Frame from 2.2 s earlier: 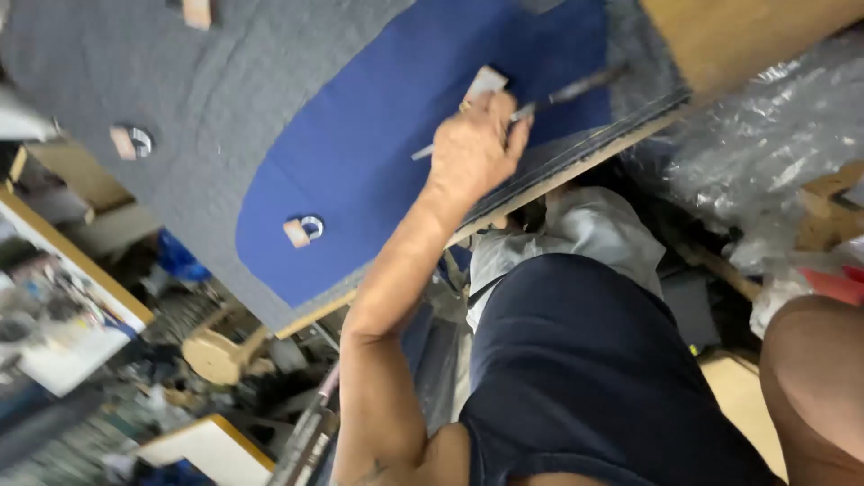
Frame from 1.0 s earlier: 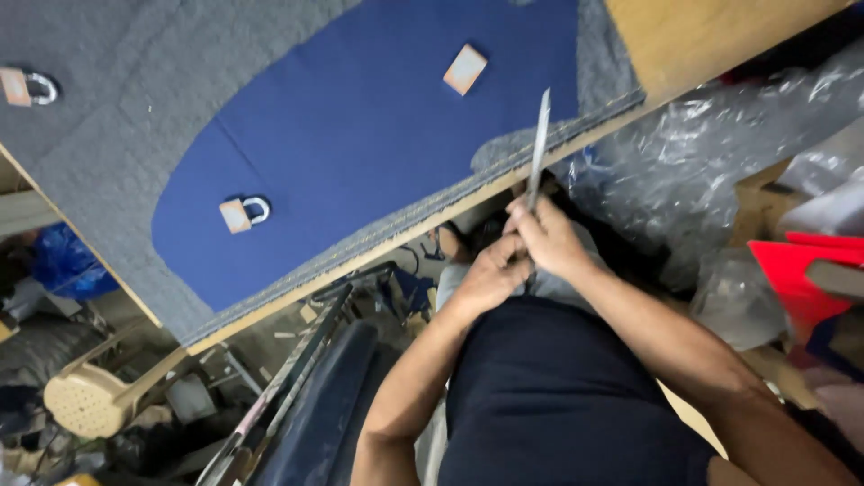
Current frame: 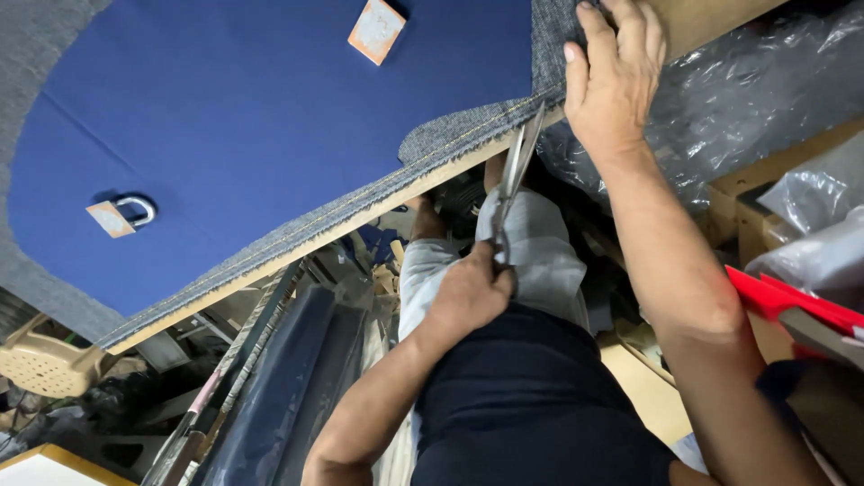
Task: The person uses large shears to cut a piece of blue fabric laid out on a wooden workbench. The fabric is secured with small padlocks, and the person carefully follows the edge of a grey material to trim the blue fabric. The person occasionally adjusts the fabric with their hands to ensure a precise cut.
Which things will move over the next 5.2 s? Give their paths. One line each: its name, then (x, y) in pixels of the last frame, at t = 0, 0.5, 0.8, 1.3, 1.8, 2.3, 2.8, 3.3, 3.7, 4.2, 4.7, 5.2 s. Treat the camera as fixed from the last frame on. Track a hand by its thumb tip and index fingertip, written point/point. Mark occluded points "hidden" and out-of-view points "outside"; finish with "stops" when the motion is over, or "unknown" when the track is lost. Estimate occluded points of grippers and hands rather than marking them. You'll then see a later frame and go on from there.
large metal shears: (505, 203) (534, 186) (534, 183) (536, 180) (534, 164) (535, 153) (533, 130) (537, 95) (546, 165) (547, 161) (542, 90) (540, 77)
left hand: (508, 271)/(493, 265) (551, 245)/(539, 230) (550, 246)/(544, 230) (545, 246)/(550, 233) (546, 230)/(554, 217) (547, 218)/(556, 212) (549, 195)/(554, 191) (551, 170)/(557, 164) (546, 177)/(549, 173) (552, 179)/(541, 182) (558, 164)/(563, 158) (555, 155)/(562, 146)
right hand: (571, 43)/(583, 7) (570, 42)/(585, 3) (567, 43)/(586, 1) (566, 42)/(585, 1) (567, 42)/outside (569, 40)/outside (569, 39)/outside (570, 40)/outside (503, 30)/outside outside outside outside

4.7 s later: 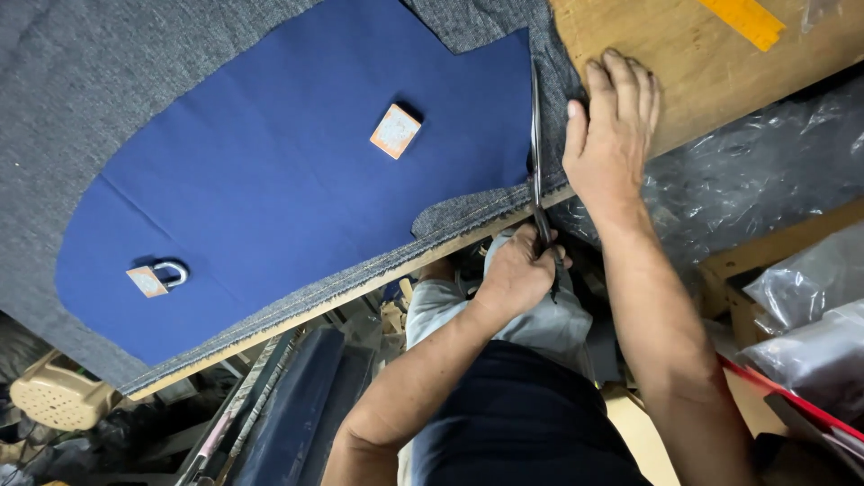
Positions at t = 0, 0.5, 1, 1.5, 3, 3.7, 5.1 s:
large metal shears: (537, 182) (535, 170) (534, 163) (533, 147) (392, 289) (342, 307) (210, 412)
grey fabric strip: (556, 105) (556, 105) (556, 105) (556, 105) (603, 107) (644, 119) hidden
left hand: (553, 249)/(558, 241) (550, 240)/(557, 230) (553, 232)/(559, 224) (551, 220)/(558, 215) (387, 354)/(374, 352) (347, 374)/(338, 366) (242, 453)/(245, 442)
right hand: (573, 99)/(591, 63) (565, 107)/(589, 66) (565, 108)/(587, 68) (567, 107)/(588, 66) (630, 150)/(622, 156) (641, 207)/(641, 197) (185, 381)/(163, 373)

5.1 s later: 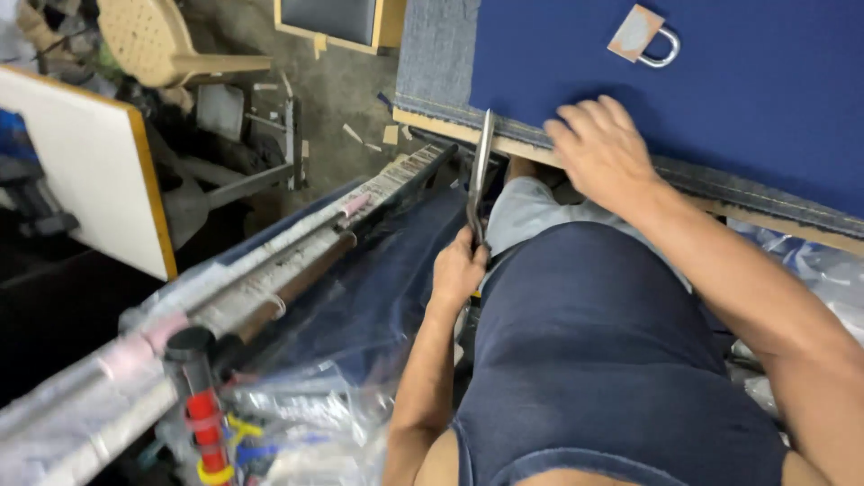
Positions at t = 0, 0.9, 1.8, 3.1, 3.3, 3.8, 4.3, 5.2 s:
large metal shears: (477, 192) (443, 174) (413, 148) (400, 131) (411, 116) (419, 105) (420, 102) (433, 97)
left hand: (483, 251)/(476, 243) (446, 234)/(436, 234) (435, 202)/(428, 200) (380, 187)/(372, 183) (389, 172)/(382, 167) (395, 160)/(383, 157) (383, 158)/(392, 158) (416, 155)/(420, 156)
right hand: (550, 152)/(547, 128) (514, 126)/(493, 112) (478, 87)/(449, 65) outside outside outside (475, 3)/outside (471, 7)/outside

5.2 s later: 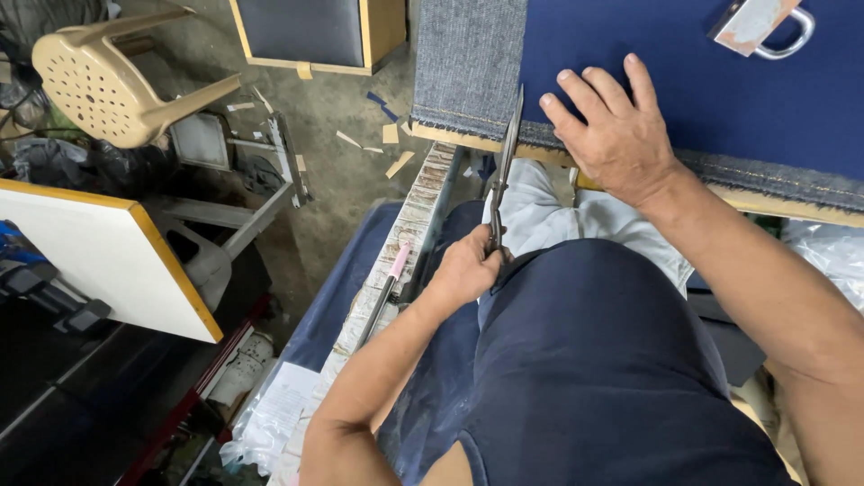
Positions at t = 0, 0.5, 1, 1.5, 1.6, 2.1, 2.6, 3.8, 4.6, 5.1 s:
large metal shears: (501, 182) (506, 178) (507, 169) (507, 160) (508, 155) (510, 143) (510, 125) (490, 82) (481, 50) (472, 30)
left hand: (497, 254)/(498, 248) (501, 254)/(517, 241) (502, 246)/(517, 234) (504, 233)/(518, 221) (514, 230)/(520, 218) (520, 215)/(524, 205) (513, 201)/(520, 192) (465, 165)/(480, 164) (443, 136)/(464, 135) (425, 111)/(443, 116)
right hand: (560, 111)/(548, 102) (560, 113)/(549, 102) (566, 111)/(550, 100) (566, 107)/(551, 98) (560, 114)/(550, 94) (561, 114)/(551, 91) (563, 109)/(553, 87) (570, 22)/outside (568, 19)/outside (573, 10)/outside

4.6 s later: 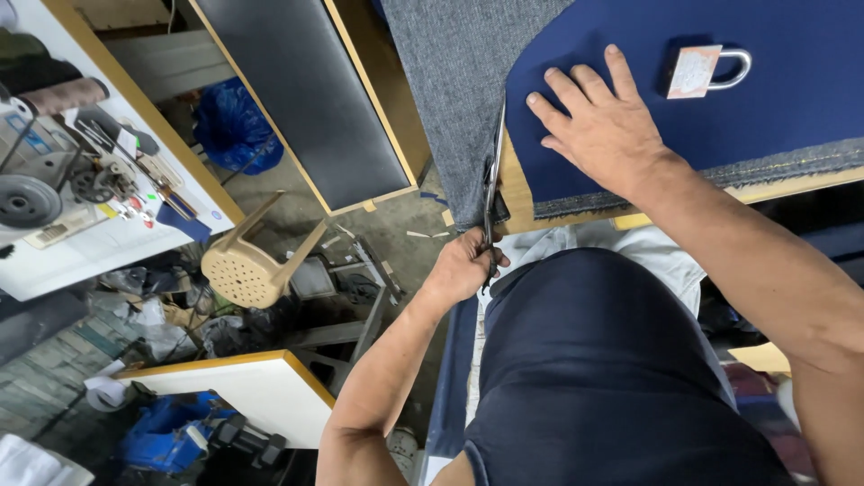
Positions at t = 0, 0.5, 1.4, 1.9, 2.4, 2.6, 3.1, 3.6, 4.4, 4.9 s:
large metal shears: (491, 186) (480, 178) (462, 157) (459, 145) (461, 132) (455, 136) (457, 131) (467, 108) (485, 82) (510, 60)
left hand: (488, 255)/(504, 245) (468, 243)/(482, 240) (438, 220)/(458, 214) (427, 207)/(446, 202) (420, 194)/(443, 188) (415, 195)/(442, 191) (417, 192)/(444, 186) (425, 168)/(447, 164) (444, 140)/(454, 137) (467, 124)/(474, 121)

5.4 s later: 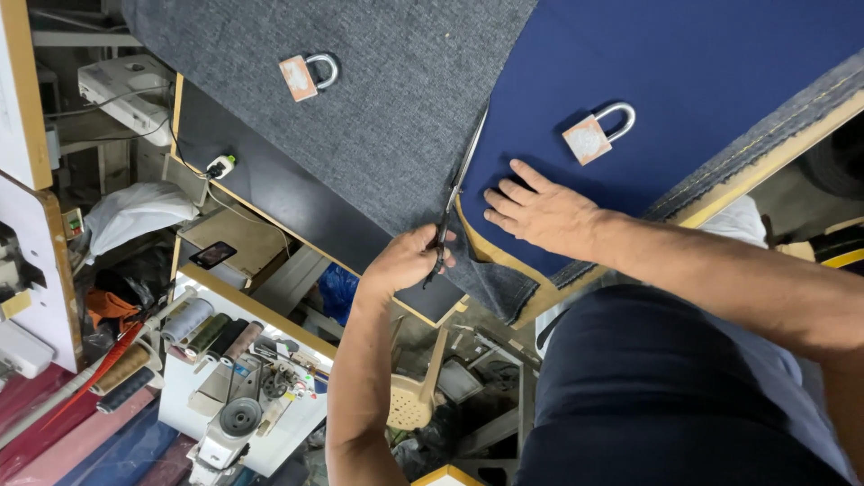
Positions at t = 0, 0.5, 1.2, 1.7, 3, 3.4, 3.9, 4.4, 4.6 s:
large metal shears: (456, 189) (461, 169) (440, 200) (467, 154) (472, 135) (485, 106) (494, 96) (457, 269) (478, 312)
left hand: (446, 252)/(456, 242) (448, 234)/(456, 225) (432, 265)/(432, 253) (465, 221)/(458, 213) (458, 203)/(464, 197) (469, 182)/(473, 175) (479, 168)/(478, 173) (476, 327)/(479, 312) (499, 362)/(500, 343)
right hand: (517, 235)/(489, 212) (514, 235)/(485, 209) (515, 235)/(487, 209) (516, 235)/(487, 209) (518, 235)/(486, 207) (516, 235)/(487, 207) (507, 222)/(495, 209) (522, 223)/(497, 212) (522, 218)/(506, 218)

